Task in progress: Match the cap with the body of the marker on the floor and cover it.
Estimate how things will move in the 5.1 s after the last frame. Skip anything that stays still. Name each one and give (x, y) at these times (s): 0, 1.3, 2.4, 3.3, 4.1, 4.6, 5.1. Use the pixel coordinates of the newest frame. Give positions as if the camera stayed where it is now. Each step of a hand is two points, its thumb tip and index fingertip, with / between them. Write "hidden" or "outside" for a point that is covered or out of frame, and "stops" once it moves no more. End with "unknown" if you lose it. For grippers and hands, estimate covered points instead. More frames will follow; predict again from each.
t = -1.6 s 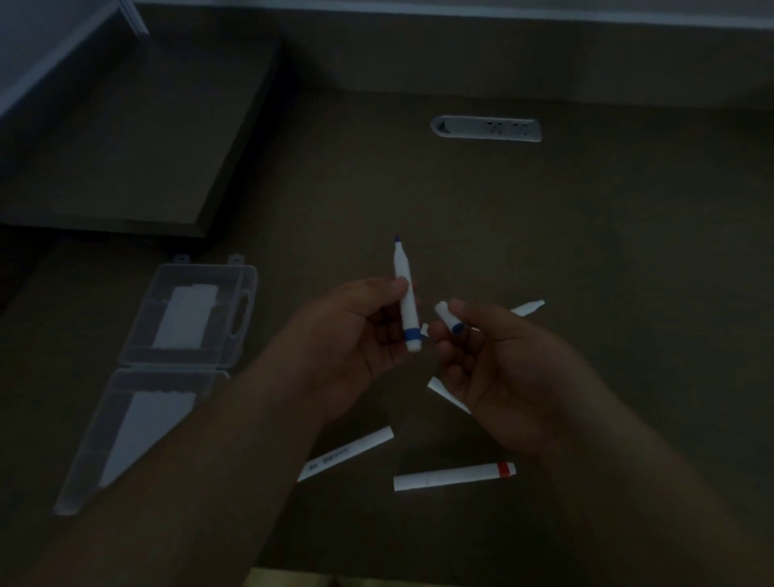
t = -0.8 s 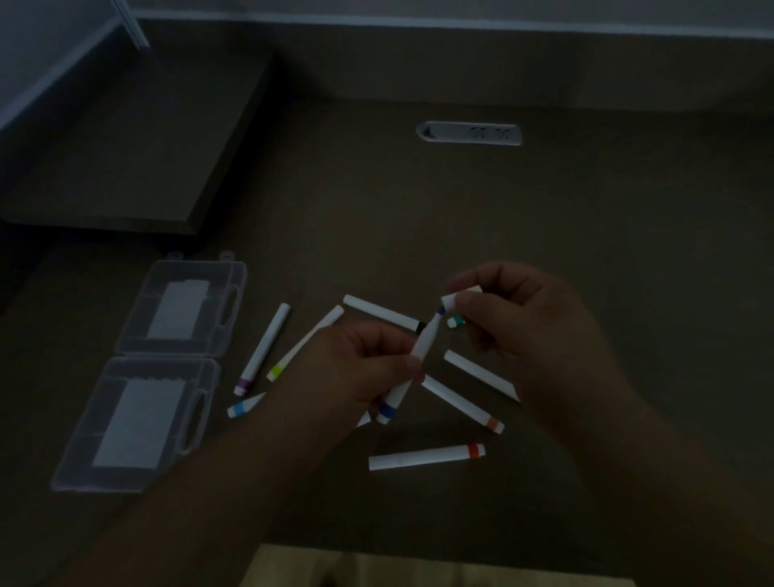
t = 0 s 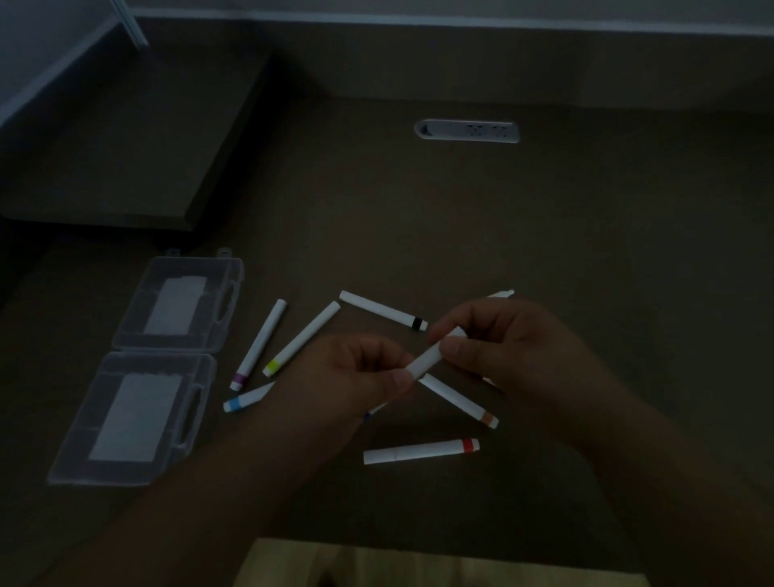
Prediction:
white marker with dark blue band: (415, 369) (371, 344) hidden (401, 345) stops
white marker with teal band: (496, 297) (496, 297) (519, 305) (512, 316) (435, 321) (413, 346) (427, 359)
white cap with light green end: hidden (537, 342) (578, 313) (537, 278) (458, 294) hidden hidden
left hand: (408, 369)/(421, 368) (377, 350)/(381, 330) (492, 314)/(495, 304) (494, 330)/(500, 321) (422, 342)/(429, 337) (387, 359)/(382, 347) (431, 332)/(412, 305)
right hand: (443, 343)/(428, 340) (529, 343)/(521, 330) (577, 309)/(572, 302) (541, 280)/(543, 258) (493, 301)/(500, 271) (523, 329)/(526, 312) (496, 327)/(496, 304)

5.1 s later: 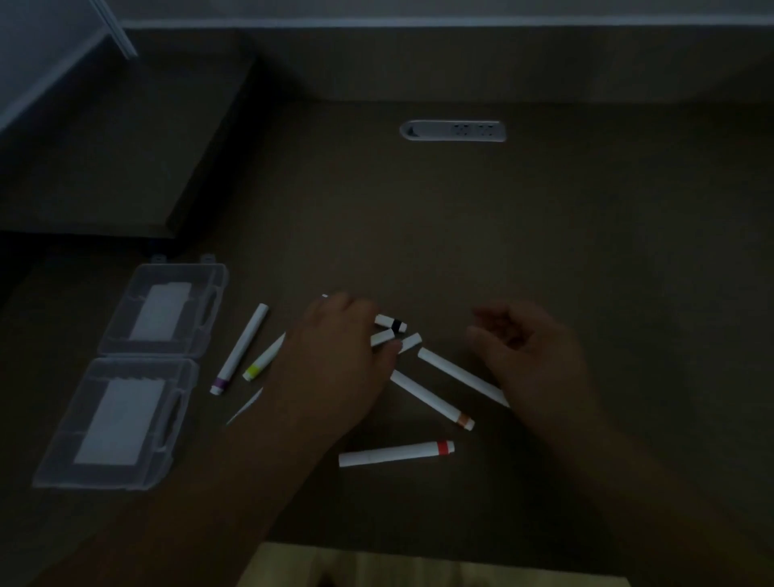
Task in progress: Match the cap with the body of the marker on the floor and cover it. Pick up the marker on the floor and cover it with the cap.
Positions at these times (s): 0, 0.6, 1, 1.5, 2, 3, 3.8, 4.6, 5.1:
left hand: (405, 336)/(388, 308) (511, 341)/(484, 272) (588, 442)/(570, 346) outside unknown
right hand: (469, 330)/(469, 307) (530, 341)/(555, 290) (633, 456)/(676, 395) outside unknown

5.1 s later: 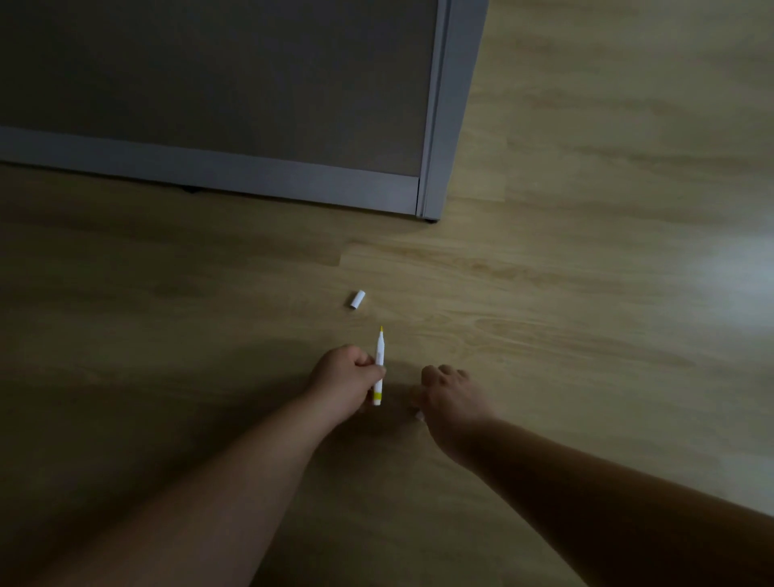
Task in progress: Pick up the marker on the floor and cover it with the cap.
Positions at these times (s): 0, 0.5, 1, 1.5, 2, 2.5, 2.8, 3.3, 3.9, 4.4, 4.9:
white marker with yellow band: (380, 367) (373, 314) (384, 295) (389, 295) (388, 296) (395, 318) (397, 323) (406, 319) (396, 353) (384, 367) (378, 377)
white cap with yellow end: (420, 413) (413, 343) (417, 331) (421, 330) (417, 326) (423, 268) (416, 272) (425, 278) hidden hidden hidden
left hand: (380, 367)/(376, 376) (373, 314)/(373, 317) (385, 294)/(388, 293) (391, 295)/(395, 295) (389, 297)/(393, 296) (398, 322)/(399, 314) (399, 332)/(399, 320) (408, 328)/(409, 316) (391, 367)/(387, 365) (387, 371)/(370, 369) (364, 294)/(351, 286)
right hand: (415, 399)/(411, 393) (410, 352)/(410, 347) (414, 343)/(416, 335) (410, 322)/(408, 329) (406, 322)/(417, 329) (431, 265)/(423, 265) (422, 271)/(411, 271) (422, 284)/(418, 282) (464, 350)/(466, 354) (464, 419)/(487, 421) (478, 423)/(492, 429)

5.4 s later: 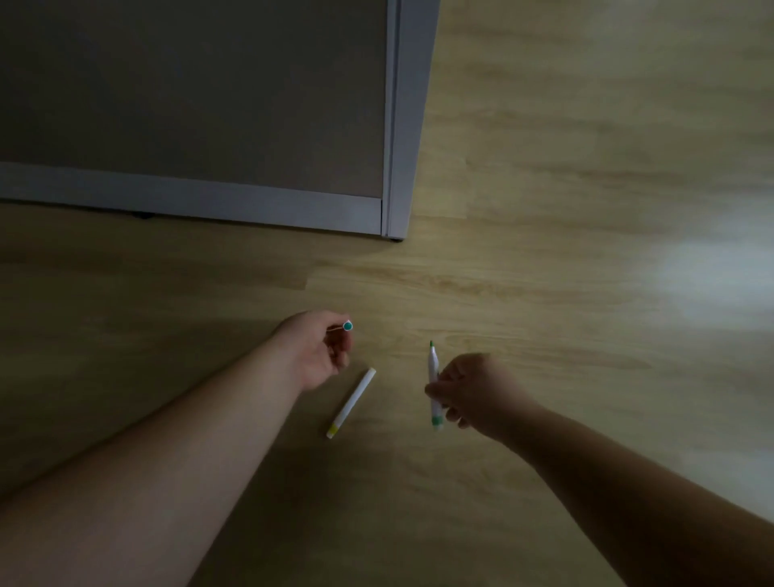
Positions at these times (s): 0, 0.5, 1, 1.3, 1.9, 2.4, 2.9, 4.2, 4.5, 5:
white marker with light green band: (434, 386) (387, 333) (373, 346) (367, 345) (377, 348) (402, 347) (415, 348) hidden hidden hidden
white cap with teal end: (346, 326) (340, 332) (318, 327) (318, 324) (343, 348) hidden hidden hidden hidden hidden
left hand: (350, 323)/(350, 325) (346, 326)/(355, 320) (330, 326)/(336, 315) (323, 331)/(333, 312) (346, 349)/(351, 335) (356, 406)/(339, 393) (350, 401)/(346, 396) unknown
right hand: (430, 386)/(440, 398) (385, 334)/(391, 342) (375, 343)/(380, 345) (378, 346)/(379, 345) (381, 342)/(379, 345) (406, 346)/(406, 347) (418, 347)/(413, 347) unknown

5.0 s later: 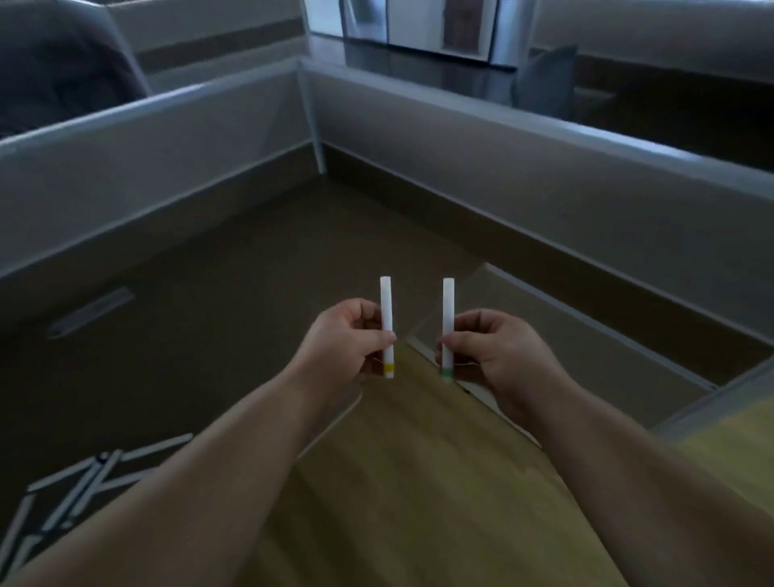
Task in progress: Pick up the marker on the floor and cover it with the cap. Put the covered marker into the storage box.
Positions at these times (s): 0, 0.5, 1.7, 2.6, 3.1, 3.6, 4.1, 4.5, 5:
white marker with dark blue band: (70, 497) (70, 497) (70, 497) (70, 497) (70, 497) (70, 497) (70, 497) (79, 499) (90, 501)
white marker with yellow band: (387, 327) (149, 437) outside (49, 433) (3, 443) stops
white marker with light green band: (447, 330) (224, 389) (48, 446) (102, 419) (93, 413) stops
clear plastic storage box: hidden outside outside outside outside outside outside outside (21, 501)
white marker with purple band: (14, 533) (14, 533) (14, 533) (14, 533) (14, 533) (14, 533) (14, 533) (14, 533) (103, 450)
white marker with lime band: hidden (3, 554) (3, 554) (3, 554) (3, 554) (3, 554) (3, 554) (29, 494) (69, 438)
white marker with light blue band: hidden outside outside outside outside outside outside (31, 556) (78, 487)
white marker with black band: (63, 474) (63, 474) (63, 474) (63, 474) (63, 474) (63, 474) (63, 474) (89, 446) (145, 395)
plain white marker: (157, 447) (157, 447) (157, 447) (157, 447) (157, 447) (157, 447) (157, 447) (157, 447) (208, 412)
left hand: (393, 336)/(394, 325) (177, 439)/(175, 426) (7, 490)/(7, 482) (66, 446)/(68, 434) outside outside outside outside (36, 511)/outside
right hand: (444, 342)/(442, 334) (252, 389)/(247, 384) (85, 447)/(87, 442) (135, 424)/(128, 420) (27, 489)/(24, 455) outside outside (10, 538)/(11, 492) (78, 469)/(79, 429)

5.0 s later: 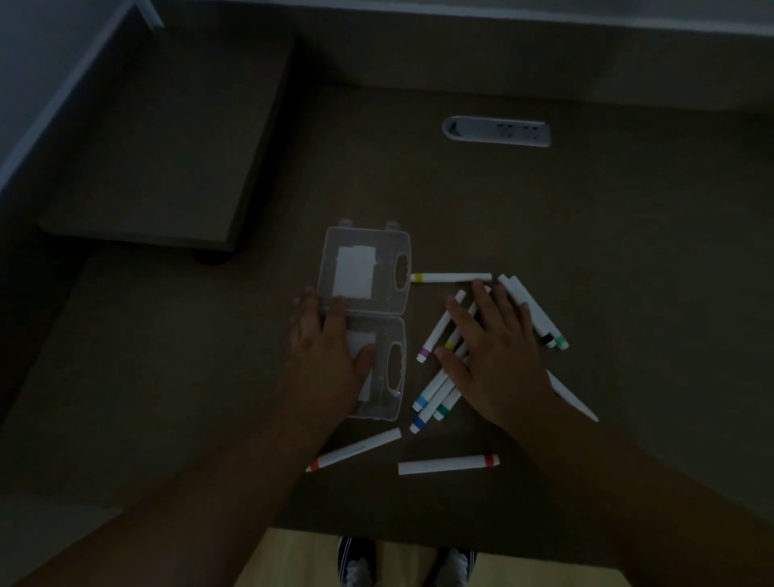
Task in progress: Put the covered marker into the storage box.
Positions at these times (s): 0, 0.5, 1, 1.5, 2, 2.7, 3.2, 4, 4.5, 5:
white marker with yellow band: (451, 277) (451, 277) (451, 277) (451, 277) (451, 277) (451, 277) (451, 277) (435, 268) (403, 260) (355, 257)
white marker with purple band: (441, 326) (446, 325) (441, 328) (394, 280) (384, 274) (380, 271) (379, 270) (379, 270) (379, 270) hidden
white marker with lime band: (466, 321) (459, 315) (449, 306) (432, 290) stops
plain white marker: (567, 392) (558, 376) (558, 376) (558, 376) (558, 376) (558, 376) (558, 376) hidden hidden hidden
left hand: (374, 347)/(339, 294) (343, 332)/(338, 299) (326, 337)/(322, 298) stops
right hand: (434, 348)/(451, 294) (433, 320)/(443, 307) (423, 310)/(438, 296) (384, 271)/(387, 264) (378, 263)/(381, 255) (376, 285)/(373, 252) (446, 241)/(439, 238) (455, 271)/(438, 267) (409, 262)/(409, 256) (369, 265)/(380, 230)

